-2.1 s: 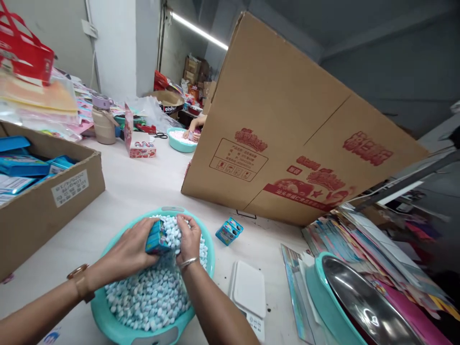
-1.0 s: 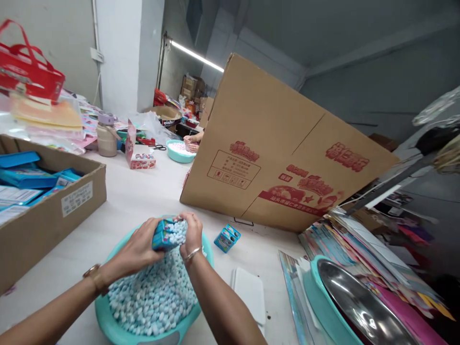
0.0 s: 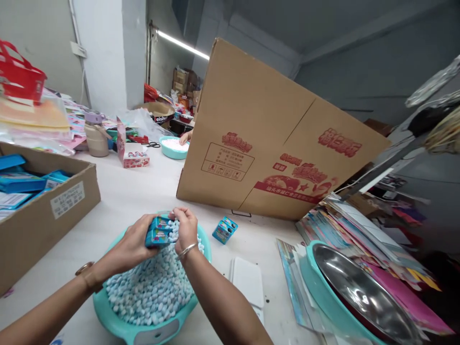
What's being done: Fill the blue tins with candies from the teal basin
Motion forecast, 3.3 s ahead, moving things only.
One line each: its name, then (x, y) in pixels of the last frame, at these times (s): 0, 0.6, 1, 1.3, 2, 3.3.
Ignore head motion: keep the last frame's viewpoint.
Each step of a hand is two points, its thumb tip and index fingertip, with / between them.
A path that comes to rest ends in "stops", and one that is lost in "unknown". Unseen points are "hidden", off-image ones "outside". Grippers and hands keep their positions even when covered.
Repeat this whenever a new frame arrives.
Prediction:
pair of blue candy tins: (159, 232) (163, 232) (160, 228) (161, 230) (154, 243) (154, 236)
left hand: (158, 244)/(163, 219) (164, 244)/(165, 220) (162, 242)/(160, 216) (165, 243)/(161, 216) (155, 257)/(159, 223) (160, 253)/(160, 217)
right hand: (174, 209)/(173, 211) (174, 209)/(173, 211) (182, 206)/(180, 210) (180, 205)/(176, 210) (183, 221)/(169, 217) (143, 263)/(155, 212)

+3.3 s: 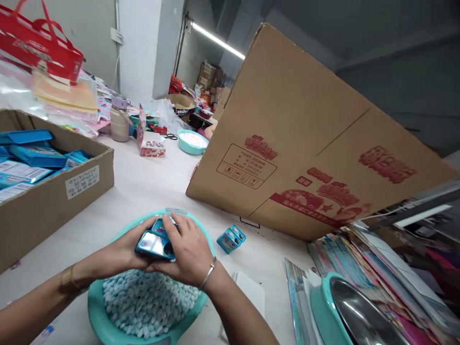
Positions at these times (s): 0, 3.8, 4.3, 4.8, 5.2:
pair of blue candy tins: (158, 241) (221, 224) stops
pair of blue candy tins: hidden (150, 306) outside (149, 278) (159, 252)
left hand: (161, 264)/(167, 218) (142, 260)/(153, 267) unknown
right hand: (142, 271)/(163, 214) outside/(135, 310) outside/(140, 311) (154, 292)/(179, 252) (186, 240)/(186, 236)

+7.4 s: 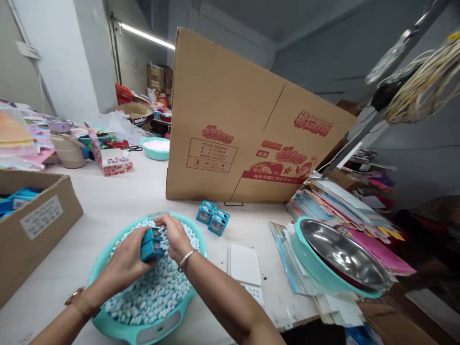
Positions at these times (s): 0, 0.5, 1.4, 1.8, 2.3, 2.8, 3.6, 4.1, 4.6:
pair of blue candy tins: (152, 244) (139, 262) (149, 246) (150, 244) (151, 239) (148, 240) (148, 257) (148, 254) (110, 204)
left hand: (151, 257)/(150, 231) (128, 270)/(142, 248) (151, 255)/(145, 231) (153, 254)/(146, 231) (154, 252)/(148, 230) (153, 252)/(148, 230) (157, 264)/(147, 238) (150, 267)/(143, 238) (123, 215)/(112, 196)
right hand: (165, 216)/(153, 224) (177, 235)/(179, 229) (161, 214)/(162, 218) (158, 215)/(157, 219) (160, 213)/(157, 218) (166, 205)/(157, 218) (179, 214)/(160, 221) (180, 232)/(170, 222) (205, 216)/(212, 197)

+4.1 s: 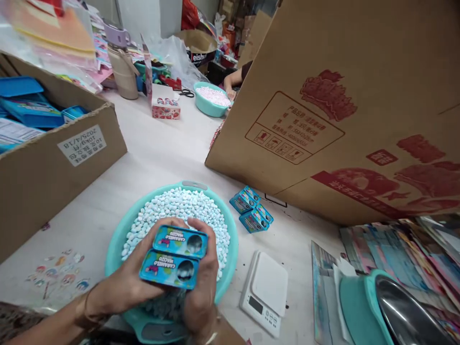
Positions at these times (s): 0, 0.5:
pair of blue candy tins: (174, 256) (140, 158)
left hand: (173, 272)/(172, 220) (153, 183)/(146, 145)
right hand: (225, 246)/(212, 215) (248, 209)/(265, 187)

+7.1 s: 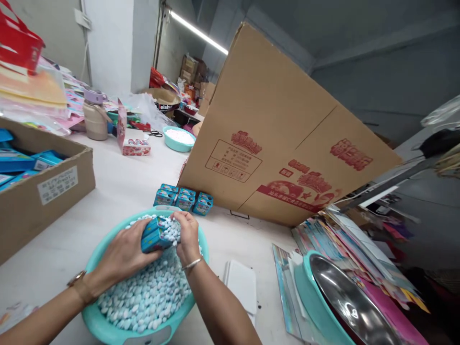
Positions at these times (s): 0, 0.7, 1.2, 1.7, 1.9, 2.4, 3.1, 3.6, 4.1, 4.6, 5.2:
pair of blue candy tins: (155, 235) (153, 236) (142, 248) (149, 249) (149, 238) (150, 233) (153, 234) (152, 235) (153, 241) (141, 261) (128, 244)
left hand: (160, 250)/(151, 224) (152, 248)/(151, 223) (142, 261)/(148, 228) (140, 261)/(155, 233) (151, 251)/(152, 222) (154, 247)/(154, 220) (150, 246)/(155, 220) (153, 247)/(152, 222) (155, 254)/(150, 223) (138, 275)/(147, 234) (131, 256)/(127, 222)
right hand: (174, 216)/(173, 218) (172, 216)/(167, 217) (173, 216)/(163, 219) (171, 229)/(170, 227) (172, 216)/(170, 214) (168, 217)/(167, 217) (169, 216)/(168, 215) (169, 215)/(166, 215) (178, 216)/(169, 220) (187, 222)/(181, 226) (175, 229)/(175, 232)

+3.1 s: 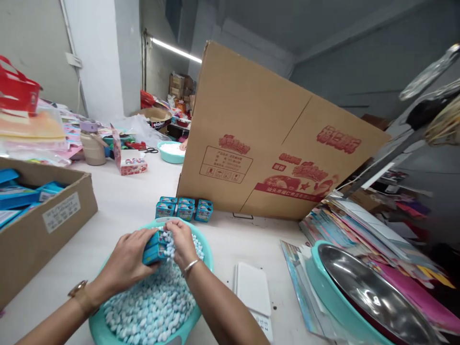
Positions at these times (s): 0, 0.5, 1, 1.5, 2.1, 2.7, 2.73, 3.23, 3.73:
pair of blue candy tins: (155, 247) (154, 249) (155, 254) (144, 275) (129, 260) (158, 257) (158, 255) (160, 253) (143, 250)
left hand: (152, 259)/(155, 233) (155, 260)/(152, 235) (157, 266)/(150, 236) (141, 288)/(147, 248) (132, 270)/(126, 238) (156, 269)/(154, 238) (157, 269)/(155, 238) (164, 265)/(159, 235) (144, 267)/(143, 232)
right hand: (167, 226)/(166, 227) (166, 226)/(165, 227) (176, 226)/(168, 231) (186, 230)/(181, 236) (175, 240)/(176, 242) (166, 222)/(170, 225) (167, 222)/(170, 225) (183, 221)/(175, 224) (189, 222)/(182, 225)

